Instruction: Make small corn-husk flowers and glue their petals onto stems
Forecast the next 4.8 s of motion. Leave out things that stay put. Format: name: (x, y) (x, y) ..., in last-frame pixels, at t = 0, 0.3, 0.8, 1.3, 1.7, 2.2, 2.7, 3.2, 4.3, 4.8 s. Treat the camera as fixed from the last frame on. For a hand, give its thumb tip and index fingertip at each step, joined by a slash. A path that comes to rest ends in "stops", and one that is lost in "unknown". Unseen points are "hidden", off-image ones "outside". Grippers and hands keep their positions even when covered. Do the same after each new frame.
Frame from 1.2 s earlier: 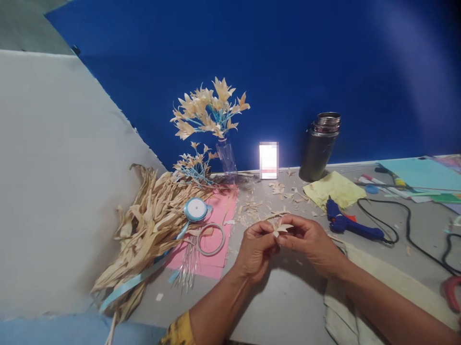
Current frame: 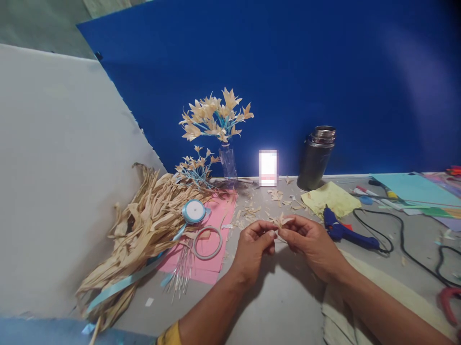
small corn-husk flower: (279, 223) (279, 225) (277, 227) (281, 231) (279, 234) (281, 227) (282, 227) (278, 231) (275, 234) (280, 227)
left hand: (279, 232)/(275, 231) (281, 233)/(277, 234) (281, 234)/(272, 236) (279, 236)/(277, 240) (281, 236)/(275, 236) (279, 231)/(278, 228) (272, 230)/(270, 224) (278, 238)/(276, 237) (281, 235)/(280, 242) (274, 226)/(272, 219)
right hand: (278, 229)/(281, 228) (278, 233)/(286, 217) (279, 236)/(285, 239) (282, 229)/(295, 242) (278, 226)/(287, 243) (284, 224)/(290, 239) (284, 226)/(291, 239) (281, 231)/(288, 242) (276, 238)/(277, 244) (280, 226)/(286, 239)

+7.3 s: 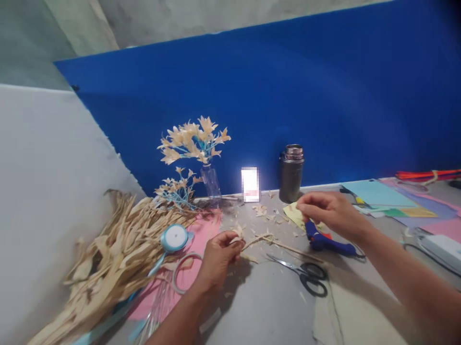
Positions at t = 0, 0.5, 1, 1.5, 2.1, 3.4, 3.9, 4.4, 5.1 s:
small corn-husk flower: (238, 236) (246, 242) (262, 266) (283, 310) (292, 332) (221, 236) stops
left hand: (249, 242)/(238, 241) (249, 248)/(244, 249) (266, 272)/(258, 270) (278, 308)/(284, 307) (291, 339)/(296, 341) (225, 242)/(227, 241) (224, 243)/(226, 240) (224, 242)/(227, 240) (227, 244)/(229, 241)
right hand: (296, 207)/(298, 216) (298, 219)/(299, 225) (291, 236)/(293, 241) (291, 234)/(293, 240) (270, 264)/(265, 270) (255, 269)/(259, 283) (256, 272)/(258, 285) (257, 273)/(258, 286) (255, 273)/(253, 280)

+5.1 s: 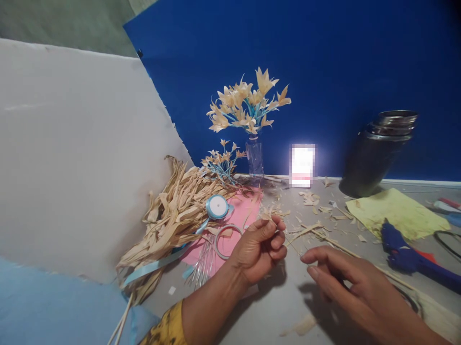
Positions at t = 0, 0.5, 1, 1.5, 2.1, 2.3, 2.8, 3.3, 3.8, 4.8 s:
small corn-husk flower: (270, 213) (279, 225) (280, 225) (281, 225) (286, 227) (288, 228) (290, 226) (288, 228) (292, 232) (291, 240)
thin wire stem: (292, 245) (299, 251) (301, 252) (301, 253) (303, 255) (304, 256) (305, 255) (302, 254) (304, 257) (329, 264)
left hand: (279, 226)/(278, 223) (290, 238)/(288, 234) (291, 238)/(290, 239) (294, 238)/(294, 239) (298, 239)/(293, 244) (300, 242)/(293, 247) (302, 245)/(305, 231) (298, 239)/(295, 247) (305, 245)/(299, 254) (311, 252)/(308, 254)
right hand: (307, 266)/(302, 272) (309, 267)/(303, 275) (310, 266)/(305, 279) (310, 267)/(309, 284) (310, 264)/(311, 285) (312, 264)/(312, 284) (315, 259)/(315, 280) (312, 264)/(311, 281) (309, 261)/(310, 283) (312, 258)/(307, 266)

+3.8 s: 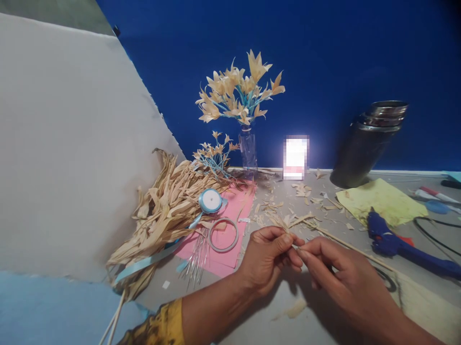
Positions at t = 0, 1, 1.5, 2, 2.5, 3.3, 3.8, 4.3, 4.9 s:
small corn-husk flower: (284, 224) (284, 231) (286, 228) (291, 238) (308, 230) (289, 237) (295, 220) (295, 213) (298, 197)
thin wire stem: (295, 247) (319, 254) (322, 253) (319, 255) (325, 249) hidden hidden hidden hidden
left hand: (296, 236)/(291, 244) (302, 242)/(300, 244) (301, 244)/(302, 246) (293, 246)/(306, 256) (300, 254)/(308, 230) (289, 250)/(293, 252) (291, 242)/(292, 218) (299, 240)/(309, 244) (314, 216)/(313, 219)
right hand: (300, 251)/(301, 271) (303, 248)/(298, 255) (304, 245)/(301, 257) (302, 247)/(296, 256) (308, 240)/(303, 250) (297, 252)/(296, 261) (301, 245)/(299, 250) (300, 246)/(302, 255) (310, 239)/(304, 245)

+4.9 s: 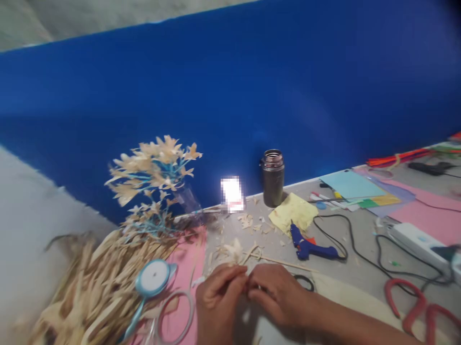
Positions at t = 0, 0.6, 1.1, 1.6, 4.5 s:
small corn-husk flower: (233, 252) (223, 256) (235, 249) (268, 220) (250, 178)
right hand: (250, 290)/(247, 299) (250, 291)/(245, 293) (252, 281)/(250, 288) (265, 247)/(263, 251) (255, 212)/(259, 212)

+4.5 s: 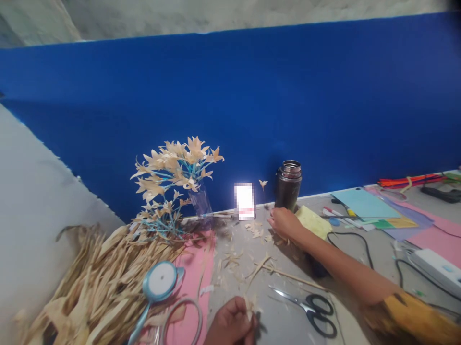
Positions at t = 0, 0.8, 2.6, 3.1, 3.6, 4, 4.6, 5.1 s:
small corn-husk flower: hidden outside outside outside outside outside (257, 311) (276, 326)
right hand: (268, 221)/(271, 221) (317, 290)/(321, 296) unknown

